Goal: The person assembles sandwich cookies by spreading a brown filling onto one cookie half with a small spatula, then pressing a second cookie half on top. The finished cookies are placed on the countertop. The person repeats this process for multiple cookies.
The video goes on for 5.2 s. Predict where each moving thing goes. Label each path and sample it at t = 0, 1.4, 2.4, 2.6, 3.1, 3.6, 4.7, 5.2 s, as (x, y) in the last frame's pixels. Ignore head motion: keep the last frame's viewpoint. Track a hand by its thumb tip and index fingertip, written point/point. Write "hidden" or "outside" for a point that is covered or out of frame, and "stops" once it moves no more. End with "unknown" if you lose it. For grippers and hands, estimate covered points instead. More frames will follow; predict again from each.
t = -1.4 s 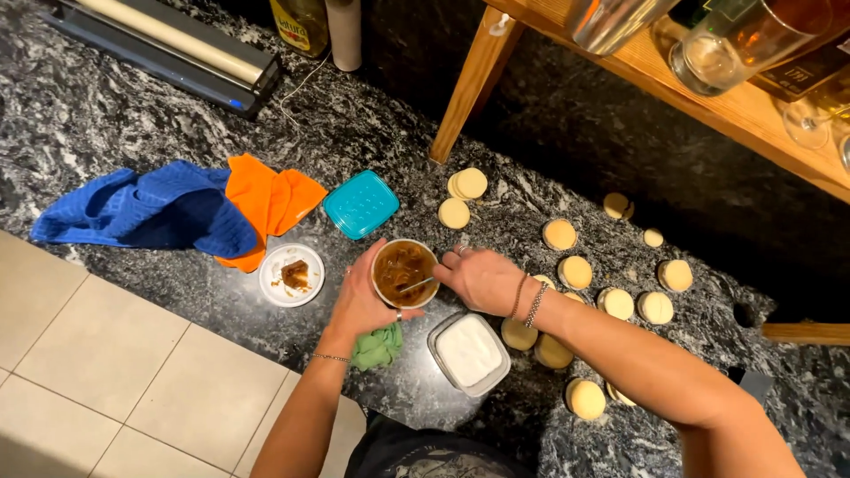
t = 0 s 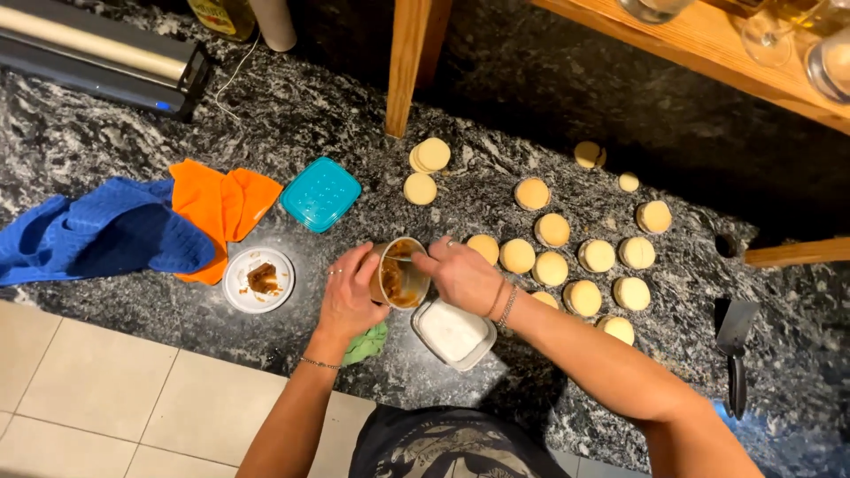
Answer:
round tub of brown filling: (402, 274) (404, 279) (344, 252) stops
small light-blue spatula: (402, 259) (409, 289) (496, 252) (531, 253) (548, 246) (506, 297) (403, 256) (342, 247)
round pale cookie half: (420, 189) (420, 189) (420, 189) (420, 189) (457, 213) (473, 280) (428, 275) (403, 289)
left hand: (383, 291)/(379, 255) (392, 282)/(380, 262) (340, 284)/(315, 255) (437, 219)/(415, 192) (470, 219)/(452, 188) (466, 303)/(477, 256) (437, 297)/(414, 262) (372, 289)/(307, 240)
right hand: (436, 267)/(419, 258) (421, 291)/(411, 283) (516, 272)/(500, 256) (547, 270)/(534, 253) (567, 264)/(552, 248) (537, 326)/(524, 305) (443, 269)/(428, 257) (367, 251)/(355, 248)

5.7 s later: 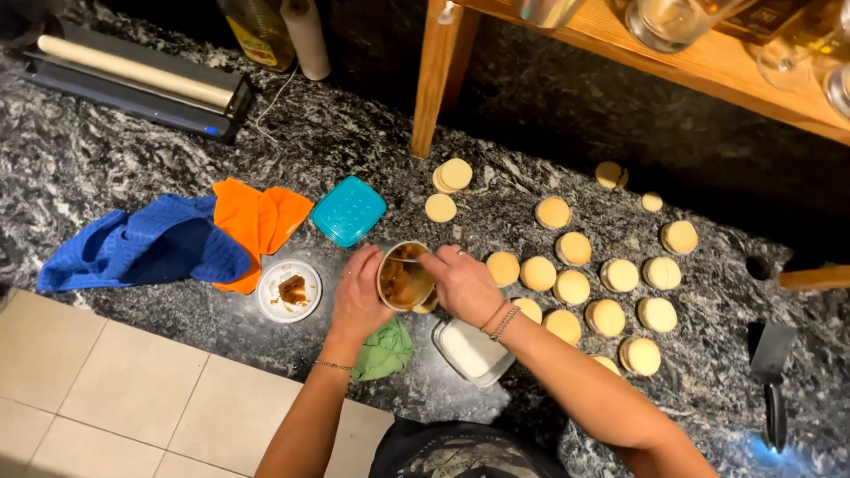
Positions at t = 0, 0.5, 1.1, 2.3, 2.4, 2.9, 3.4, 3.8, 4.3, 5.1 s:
round tub of brown filling: (406, 276) (409, 280) (411, 276) (364, 267) stops
small light-blue spatula: (405, 262) (404, 282) (407, 282) (476, 290) (475, 301) (480, 343) (515, 330) (466, 354) (482, 350) (442, 393)
round pale cookie half: (426, 303) hidden hidden (423, 303) (433, 318) (452, 364) (443, 349) (442, 333) (437, 341) (425, 319)
left hand: (406, 286)/(381, 253) (411, 281)/(384, 260) (409, 280)/(381, 258) (441, 329)/(416, 291) (450, 348)/(426, 300) (461, 405)/(458, 331) (458, 390)/(434, 322) (462, 369)/(428, 313) (456, 383)/(431, 317) (447, 357)/(403, 306)
right hand: (437, 274)/(418, 260) (416, 283)/(405, 276) (428, 287)/(415, 275) (508, 298)/(495, 289) (508, 307)/(494, 298) (519, 347)/(496, 339) (581, 352)/(550, 329) (536, 386)/(504, 363) (563, 367)/(528, 353) (512, 424)/(480, 397)

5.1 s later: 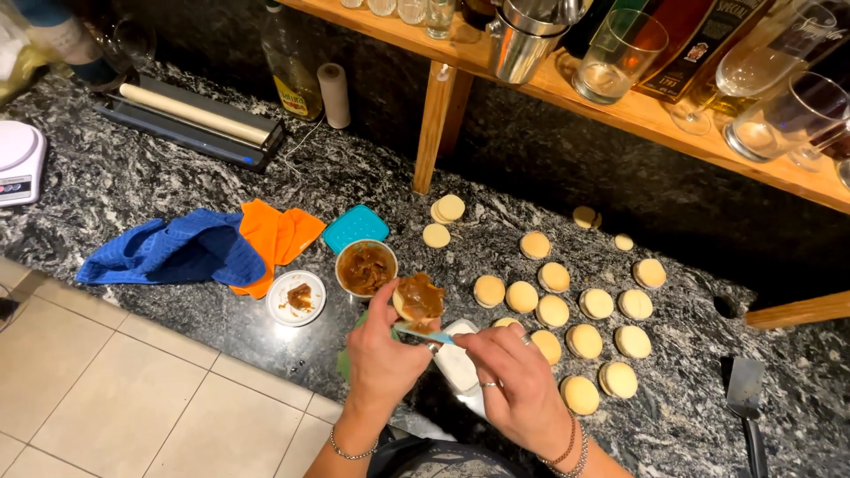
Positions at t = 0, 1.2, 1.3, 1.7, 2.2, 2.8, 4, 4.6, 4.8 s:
small light-blue spatula: (428, 333) (456, 321) (462, 322) (478, 306) (508, 301) (466, 329) (388, 257) stops
round pale cookie half: (417, 299) (417, 310) (419, 314) (429, 333) (429, 311) (424, 312) (345, 343) (399, 291) (415, 296)
round pale cookie half: (436, 235) (436, 235) (436, 235) (436, 235) (436, 235) (436, 235) (432, 232) (442, 279) (441, 294)
left hand: (434, 329)/(399, 281) (429, 340)/(411, 290) (428, 345)/(418, 294) (424, 367)/(433, 305) (443, 343)/(417, 287) (441, 343)/(414, 288) (362, 371)/(330, 323) (411, 320)/(384, 271) (424, 325)/(403, 274)
right hand: (483, 358)/(458, 337) (516, 338)/(489, 323) (522, 334)/(495, 321) (522, 318)/(505, 306) (541, 327)/(528, 310) (523, 344)/(501, 331) (440, 250)/(421, 233) (446, 292)/(445, 257) (444, 313)/(444, 277)

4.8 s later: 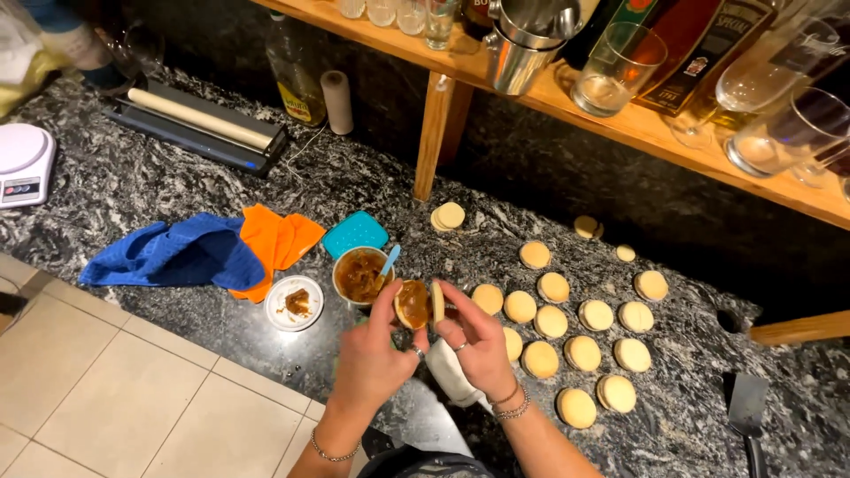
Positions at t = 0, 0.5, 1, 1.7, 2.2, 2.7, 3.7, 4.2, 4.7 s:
round pale cookie half: (412, 304) (427, 310) (436, 320) (447, 314) (452, 315) (470, 339) (467, 333) (467, 327) (467, 322)
round pale cookie half: (437, 303) (446, 311) (453, 325) (462, 316) (469, 314) (480, 349) (477, 337) (473, 327) (472, 320)
left hand: (420, 334)/(399, 282) (437, 362)/(409, 291) (418, 416)/(419, 305) unknown
right hand: (440, 323)/(441, 286) (450, 334)/(456, 293) (475, 366)/(464, 293) (479, 360)/(467, 294) (455, 349)/(469, 289) (479, 355)/(466, 303) (475, 331)/(456, 299) (474, 318)/(463, 289) (476, 309)/(467, 284)

